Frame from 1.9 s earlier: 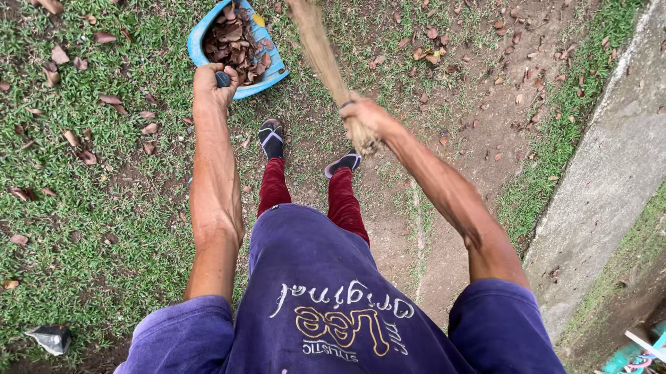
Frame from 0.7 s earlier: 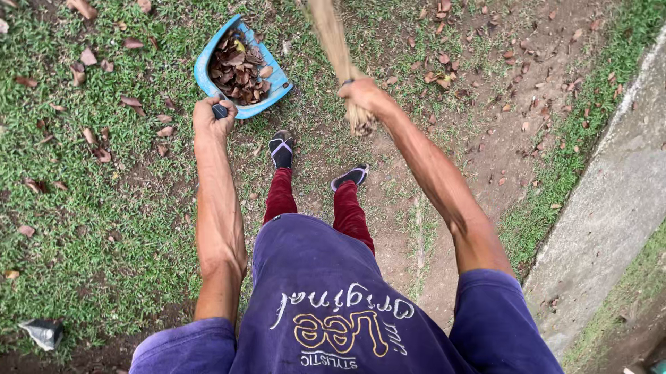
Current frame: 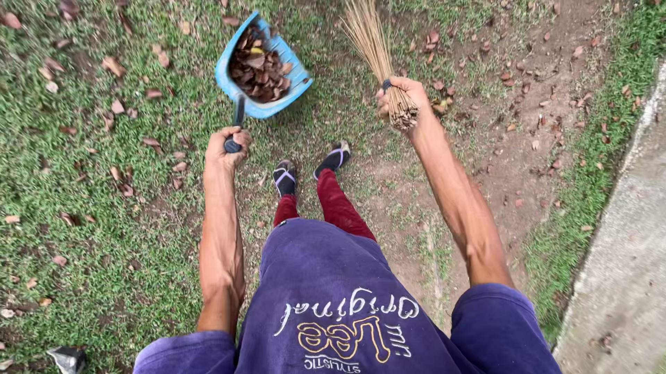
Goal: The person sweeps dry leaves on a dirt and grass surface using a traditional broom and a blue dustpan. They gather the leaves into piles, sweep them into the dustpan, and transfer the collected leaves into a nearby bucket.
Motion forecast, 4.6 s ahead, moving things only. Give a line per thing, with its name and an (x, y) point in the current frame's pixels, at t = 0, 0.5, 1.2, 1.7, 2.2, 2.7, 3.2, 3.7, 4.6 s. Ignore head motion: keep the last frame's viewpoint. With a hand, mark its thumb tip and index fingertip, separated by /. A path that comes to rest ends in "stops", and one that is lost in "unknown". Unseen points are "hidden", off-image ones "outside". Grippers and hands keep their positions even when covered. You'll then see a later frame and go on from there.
blue dustpan with black handle: (260, 69) outside outside outside (439, 59) (422, 96) (406, 86) (394, 83) (392, 34)
straw stick broom: (377, 60) (407, 25) (415, 55) (442, 71) (486, 179) (469, 156) (471, 142) (472, 164) (441, 124)
pile of dry leaves: (439, 96) (439, 96) (439, 96) (439, 96) (439, 96) (457, 97) (425, 82) (413, 84) (418, 52)
left hand: (241, 117)/(244, 121) (296, 9)/(289, 5) outside (363, 45)/outside (406, 98)/(401, 95) (422, 86)/(416, 87) (378, 91)/(374, 93) (384, 74)/(380, 78) (375, 38)/(370, 44)
right hand: (391, 74)/(384, 77) (421, 32)/(406, 35) (417, 64)/(410, 67) (430, 86)/(425, 89) (465, 176)/(463, 176) (470, 200)/(465, 184) (460, 167)/(459, 158) (459, 184)/(455, 180) (433, 153)/(429, 153)

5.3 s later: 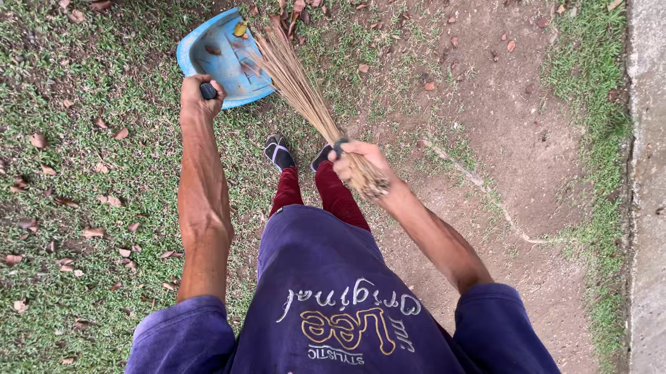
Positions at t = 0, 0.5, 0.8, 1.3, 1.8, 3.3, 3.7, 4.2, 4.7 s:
blue dustpan with black handle: (226, 60) (221, 61) (221, 53) outside outside outside outside outside outside
straw stick broom: (310, 106) (318, 140) (322, 91) (329, 35) outside outside outside outside outside
pile of dry leaves: (260, 36) (245, 31) (245, 31) outside outside outside outside outside outside
left hand: (208, 64)/(208, 69) (205, 66)/(205, 69) (204, 57)/(206, 63) outside outside outside outside outside outside
right hand: (345, 147)/(336, 143) (331, 142)/(323, 147) (351, 120)/(337, 117) (315, 60)/(317, 65) (324, 8)/(325, 17) (233, 49)/(233, 49) (246, 14)/(259, 12) (255, 16)/(275, 6) (274, 46)/(300, 25)

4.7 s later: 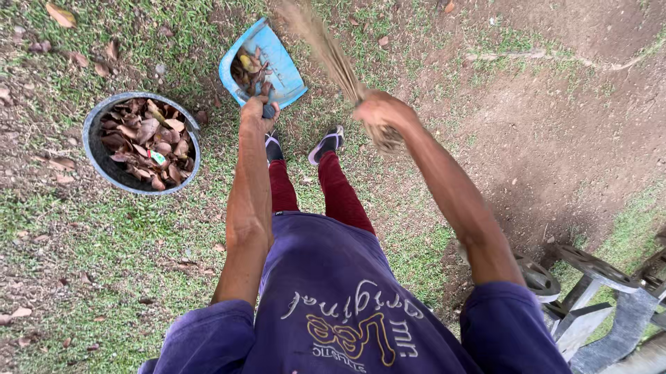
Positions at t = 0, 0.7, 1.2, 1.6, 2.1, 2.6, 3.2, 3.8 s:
blue dustpan with black handle: (261, 68) (266, 67) (285, 40) (307, 10) outside outside outside (283, 34)
straw stick broom: (341, 75) (326, 89) (433, 89) (389, 69) (492, 31) (449, 28) (410, 36) (388, 39)
pile of dry leaves: (251, 72) (255, 72) (272, 44) (291, 5) outside outside outside (269, 38)
left hand: (269, 83)/(270, 75) (271, 84)/(275, 81) (289, 67)/(285, 68) (317, 17)/(313, 17) outside/(303, 0) outside (286, 1)/(289, 1) (275, 72)/(276, 74)
right hand: (358, 119)/(360, 85) (349, 134)/(350, 105) (427, 100)/(424, 104) (415, 108)/(407, 94) (479, 50)/(474, 54) (476, 68)/(467, 56) (447, 87)/(441, 58) (439, 90)/(426, 58)

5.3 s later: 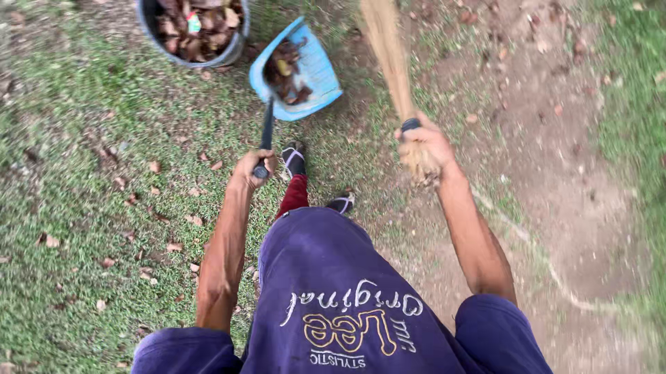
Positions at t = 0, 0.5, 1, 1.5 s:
blue dustpan with black handle: (295, 73) (244, 7) (141, 8) outside
straw stick broom: (400, 88) (378, 63) (324, 101) (398, 104)
pile of dry leaves: (286, 72) outside (199, 24) (199, 24)
left hand: (277, 144)/(274, 147) (247, 179)/(245, 162) (232, 162)/(205, 138) (319, 158)/(309, 151)
right hand: (408, 134)/(408, 113) (385, 87)/(375, 90) (343, 123)/(333, 126) (385, 157)/(382, 146)

